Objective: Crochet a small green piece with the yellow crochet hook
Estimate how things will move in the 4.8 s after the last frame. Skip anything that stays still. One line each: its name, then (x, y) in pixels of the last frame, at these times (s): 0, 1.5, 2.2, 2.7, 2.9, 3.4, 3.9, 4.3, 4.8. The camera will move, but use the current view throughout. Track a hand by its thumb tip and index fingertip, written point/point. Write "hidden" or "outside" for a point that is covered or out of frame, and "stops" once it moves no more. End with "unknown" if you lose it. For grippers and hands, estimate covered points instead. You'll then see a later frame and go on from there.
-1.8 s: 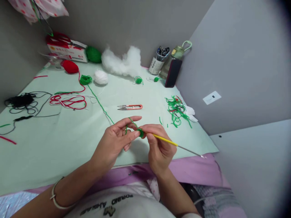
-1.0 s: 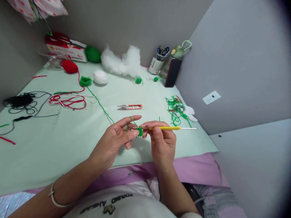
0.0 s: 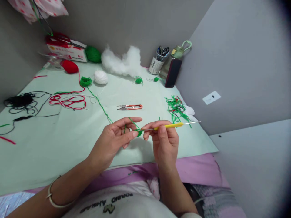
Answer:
yellow crochet hook: (169, 126) (161, 141) (170, 126) (171, 141) (169, 134) (170, 131) (171, 129) (152, 156) (166, 138)
right hand: (161, 125)/(153, 128) (146, 132)/(142, 128) (161, 125)/(152, 127) (154, 135)/(146, 130) (155, 130)/(148, 128) (156, 128)/(150, 128) (160, 127)/(150, 128) (142, 137)/(136, 132) (147, 132)/(141, 128)

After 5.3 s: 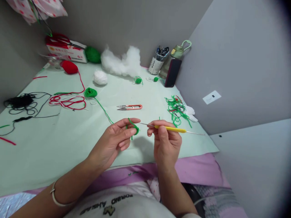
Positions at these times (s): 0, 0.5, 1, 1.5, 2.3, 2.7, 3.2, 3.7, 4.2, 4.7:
yellow crochet hook: (171, 129) (173, 131) (175, 134) (167, 130) (170, 131) (173, 147) (155, 144) (161, 141) (163, 138) (165, 133)
small green crochet piece: (136, 130) (135, 130) (136, 132) (140, 136) (138, 135) (138, 132) (140, 131) (141, 134) (141, 134) (139, 134)
left hand: (139, 128)/(139, 122) (140, 128)/(138, 126) (141, 129)/(137, 130) (144, 134)/(141, 124) (142, 131)/(137, 132) (140, 130)/(133, 132) (144, 130)/(136, 128) (132, 116)/(134, 112) (144, 133)/(141, 120) (143, 130)/(143, 125)
right hand: (159, 125)/(152, 125) (160, 128)/(153, 129) (159, 130)/(152, 131) (159, 127)/(152, 129) (161, 127)/(154, 128) (156, 137)/(149, 133) (141, 133)/(142, 130) (142, 132)/(146, 132) (144, 129)/(147, 131) (152, 128)/(145, 129)

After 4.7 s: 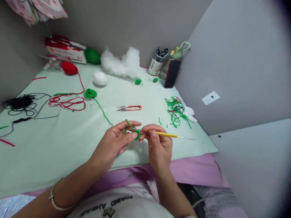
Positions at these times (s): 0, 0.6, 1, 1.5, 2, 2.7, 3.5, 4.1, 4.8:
yellow crochet hook: (164, 134) (172, 137) (172, 138) (162, 131) (165, 134) (170, 137) (161, 130) (177, 148) (177, 157)
small green crochet piece: (137, 135) (136, 136) (136, 137) (138, 138) (138, 137) (136, 136) (139, 143) (130, 147) (130, 143)
left hand: (142, 131)/(141, 126) (141, 132)/(138, 132) (140, 133)/(137, 135) (142, 137)/(139, 133) (144, 134)/(138, 134) (140, 131)/(134, 134) (143, 139)/(138, 139) (133, 142)/(132, 144) (134, 137)/(132, 141)
right hand: (151, 129)/(144, 130) (157, 132)/(149, 135) (156, 132)/(146, 138) (154, 127)/(147, 133) (156, 129)/(147, 133) (157, 131)/(147, 136) (155, 127)/(148, 136) (160, 139)/(148, 145) (155, 146)/(142, 148)

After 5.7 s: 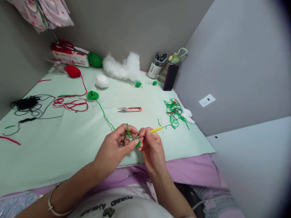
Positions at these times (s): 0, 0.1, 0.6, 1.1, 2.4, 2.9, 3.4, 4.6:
yellow crochet hook: (155, 131) (156, 131) (159, 134) (159, 138) (164, 138) (164, 141) (168, 142) (167, 143)
small green crochet piece: (137, 143) (137, 142) (142, 137) (136, 142) (138, 134) (138, 133) stops
left hand: (140, 139)/(136, 135) (140, 137)/(136, 133) (117, 116)/(124, 114) (124, 115)/(118, 130) (141, 130)/(144, 125) (140, 129)/(140, 122) (139, 128)/(138, 125) (139, 128)/(138, 129)
right hand: (148, 128)/(141, 137) (147, 129)/(141, 137) (143, 134)/(148, 134) (138, 137)/(144, 138) (148, 133)/(146, 131) (149, 133)/(145, 131) (152, 135)/(146, 132) (151, 135)/(145, 134)

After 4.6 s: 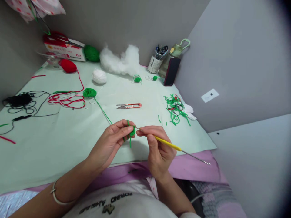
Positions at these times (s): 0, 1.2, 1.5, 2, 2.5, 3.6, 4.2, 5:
yellow crochet hook: (167, 143) (160, 129) (160, 134) (163, 131) (166, 132) (166, 137) (160, 140) (159, 150)
small green crochet piece: (132, 131) (136, 135) (136, 134) (137, 134) (133, 131) (134, 132) (138, 136) (136, 133)
left hand: (136, 126)/(135, 127) (140, 133)/(134, 111) (140, 138)/(131, 109) (139, 130)/(137, 116) (134, 127)/(135, 126) (135, 128)/(134, 127) (141, 138)/(136, 114) (137, 132)/(133, 115)
right hand: (149, 134)/(142, 133) (150, 127)/(145, 131) (145, 130)/(140, 131) (148, 127)/(144, 126) (153, 128)/(147, 127) (152, 132)/(144, 131) (144, 134)/(138, 131) (142, 141)/(134, 134)

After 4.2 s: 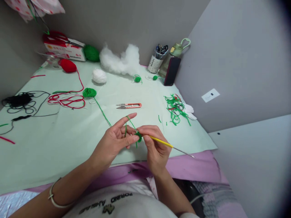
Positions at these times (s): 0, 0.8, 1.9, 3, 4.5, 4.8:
yellow crochet hook: (161, 141) (160, 151) (163, 127) (146, 155) (164, 134) (150, 152)
small green crochet piece: (139, 137) (136, 133) (137, 133) (137, 131) (137, 133) (136, 135)
left hand: (142, 138)/(136, 114) (137, 133)/(134, 116) (139, 131)/(139, 119) (139, 129)/(138, 117) (138, 130)/(137, 116) (139, 128)/(141, 120)
right hand: (145, 135)/(139, 132) (142, 141)/(134, 135) (153, 125)/(146, 127) (140, 136)/(132, 132) (151, 130)/(142, 131) (141, 136)/(135, 131)

